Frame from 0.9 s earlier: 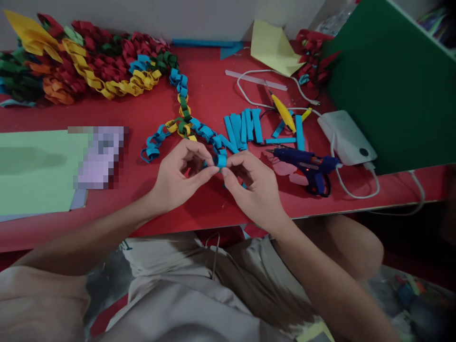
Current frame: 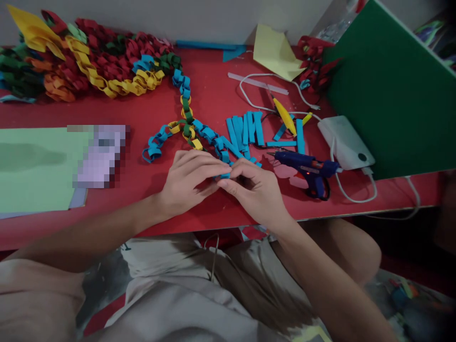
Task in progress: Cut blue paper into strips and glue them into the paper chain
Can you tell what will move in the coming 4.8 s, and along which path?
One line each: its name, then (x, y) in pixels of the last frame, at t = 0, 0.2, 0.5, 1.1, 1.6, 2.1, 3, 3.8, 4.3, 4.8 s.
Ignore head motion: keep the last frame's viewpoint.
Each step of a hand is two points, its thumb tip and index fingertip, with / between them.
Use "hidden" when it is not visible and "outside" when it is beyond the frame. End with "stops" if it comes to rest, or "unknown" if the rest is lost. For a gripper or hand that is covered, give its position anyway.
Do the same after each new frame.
blue paper strip: (224, 177) (226, 177) (226, 178) (198, 163) (203, 201) stops
blue paper strip: (251, 185) (251, 185) (251, 185) (251, 185) hidden hidden (247, 189) (237, 178) (240, 188) (243, 178)
left hand: (227, 183)/(231, 173) (226, 183)/(232, 175) (226, 185)/(230, 175) (206, 175)/(219, 160) (206, 172)/(215, 162) (221, 172)/(228, 160) (217, 168)/(224, 152) (227, 178)/(229, 177) (232, 204)/(245, 209) (230, 178)/(227, 188)
right hand: (216, 181)/(228, 187) (217, 180)/(230, 189) (216, 182)/(228, 189) (249, 158)/(238, 162) (225, 167)/(226, 169) (221, 169)/(224, 174) (259, 185)/(243, 183) (256, 173)/(240, 174) (248, 165)/(239, 167) (255, 195)/(245, 193)

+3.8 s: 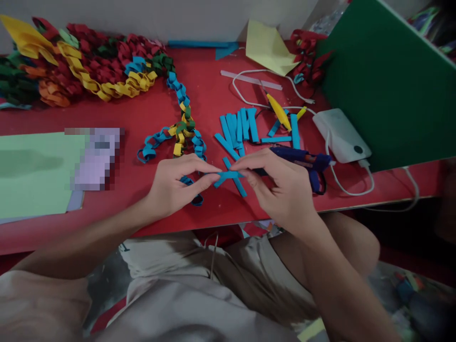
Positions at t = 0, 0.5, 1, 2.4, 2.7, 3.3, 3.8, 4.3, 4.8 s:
blue paper strip: (229, 175) (231, 185) (232, 175) (234, 179) (239, 172) (218, 164) (218, 197) (219, 192) (227, 163)
left hand: (218, 176)/(221, 174) (223, 201)/(235, 205) (222, 176)/(219, 186) (224, 206)/(231, 214) (220, 199)/(228, 207) (218, 168)/(228, 168) (233, 204)/(216, 226) (215, 175)/(223, 184) (211, 177)/(212, 172)
right hand: (246, 170)/(231, 171) (238, 162)/(231, 164) (241, 191)/(232, 189) (252, 152)/(251, 148) (266, 145)/(250, 162) (218, 180)/(223, 184) (237, 197)/(223, 207) (241, 192)/(229, 179) (236, 162)/(231, 162)

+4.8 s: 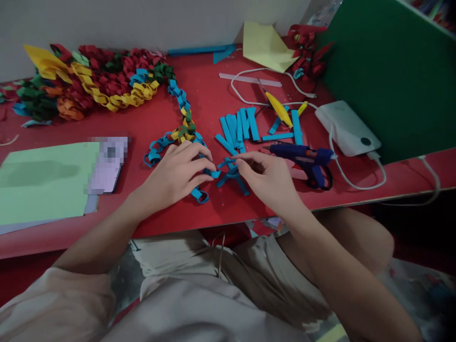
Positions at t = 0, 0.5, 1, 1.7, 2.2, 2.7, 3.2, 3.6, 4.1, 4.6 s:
blue hot glue gun: (305, 157) (305, 157) (305, 157) (305, 157) (305, 157) (305, 157) (305, 157) (303, 155) (299, 205) (279, 203)
blue paper strip: (228, 162) (225, 169) (229, 180) (220, 164) (215, 168) (217, 171) (211, 159) (206, 158) (213, 162) (214, 164)
left hand: (212, 177)/(214, 172) (211, 167)/(217, 164) (219, 182)/(233, 151) (217, 171)/(218, 151) (219, 173)/(216, 161) (221, 178)/(219, 167) (207, 163)/(204, 148) (201, 157)/(197, 143) (207, 171)/(199, 139) (209, 174)/(201, 143)
right hand: (236, 161)/(231, 161) (232, 161)/(231, 170) (226, 169)/(229, 177) (228, 168)/(225, 159) (223, 174)/(217, 167) (232, 180)/(220, 177) unknown

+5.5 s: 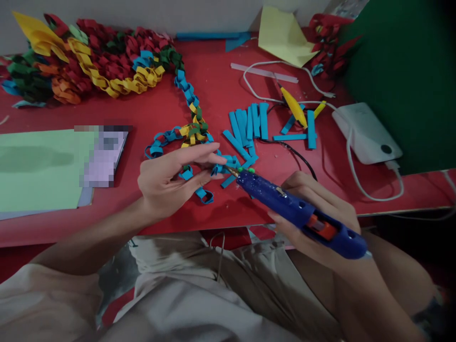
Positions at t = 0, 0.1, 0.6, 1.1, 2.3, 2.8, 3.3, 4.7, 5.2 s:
blue hot glue gun: (299, 213) (302, 213) (301, 213) (302, 215) (344, 164) (320, 166) stops
multicolored paper chain: (196, 130) (196, 130) (196, 129) (197, 129) (195, 122) (182, 127) (194, 129) (195, 127) (195, 131)
blue paper strip: (227, 163) (227, 163) (227, 163) (228, 164) (219, 159) (220, 163) (224, 165) (226, 158) (228, 158)
left hand: (213, 175)/(218, 145) (213, 175)/(218, 146) (216, 175)/(220, 145) (214, 174)/(219, 143) (213, 165)/(198, 145) (219, 172)/(203, 160) (219, 173)/(218, 162) (224, 167)/(220, 145) (223, 168)/(220, 157)
right hand: (269, 212)/(278, 207) (270, 213)/(278, 207) (269, 215)/(280, 208) (269, 215)/(279, 208) (316, 174)/(315, 168) (306, 190)/(336, 172) (232, 171)/(232, 166) (235, 167)/(231, 160) (230, 168)/(234, 172)

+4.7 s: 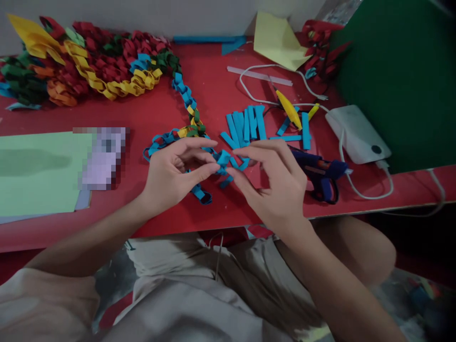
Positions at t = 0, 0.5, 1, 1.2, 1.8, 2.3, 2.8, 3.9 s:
multicolored paper chain: (194, 129) (195, 133) (194, 127) (194, 131) (193, 132) (192, 131) (194, 132) (195, 120)
blue paper strip: (224, 160) (226, 159) (224, 164) (224, 168) (229, 172) (226, 174) (226, 174) (215, 144)
left hand: (222, 168)/(218, 147) (221, 169)/(218, 158) (227, 181)/(230, 153) (223, 175)/(236, 158) (223, 181)/(237, 167) (225, 185)/(233, 169) (221, 181)/(233, 168) (221, 157)/(223, 133)
right hand: (233, 168)/(229, 161) (228, 170)/(231, 173) (227, 170)/(230, 174) (222, 174)/(227, 176) (220, 178)/(232, 186) (218, 181)/(236, 188) (216, 180)/(235, 186) (261, 181)/(263, 180)

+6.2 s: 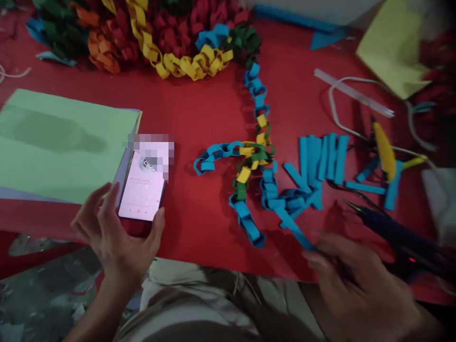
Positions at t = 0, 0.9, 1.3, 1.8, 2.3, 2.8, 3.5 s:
blue paper strip: (294, 228) (424, 313) (423, 315) (364, 255) (371, 253) (367, 274) (339, 252)
smartphone with lit screen: (145, 182) (150, 207) stops
left hand: (163, 217)/(118, 186) (358, 314)/(369, 317) (335, 271)/(339, 268) (411, 303)/(393, 270) unknown

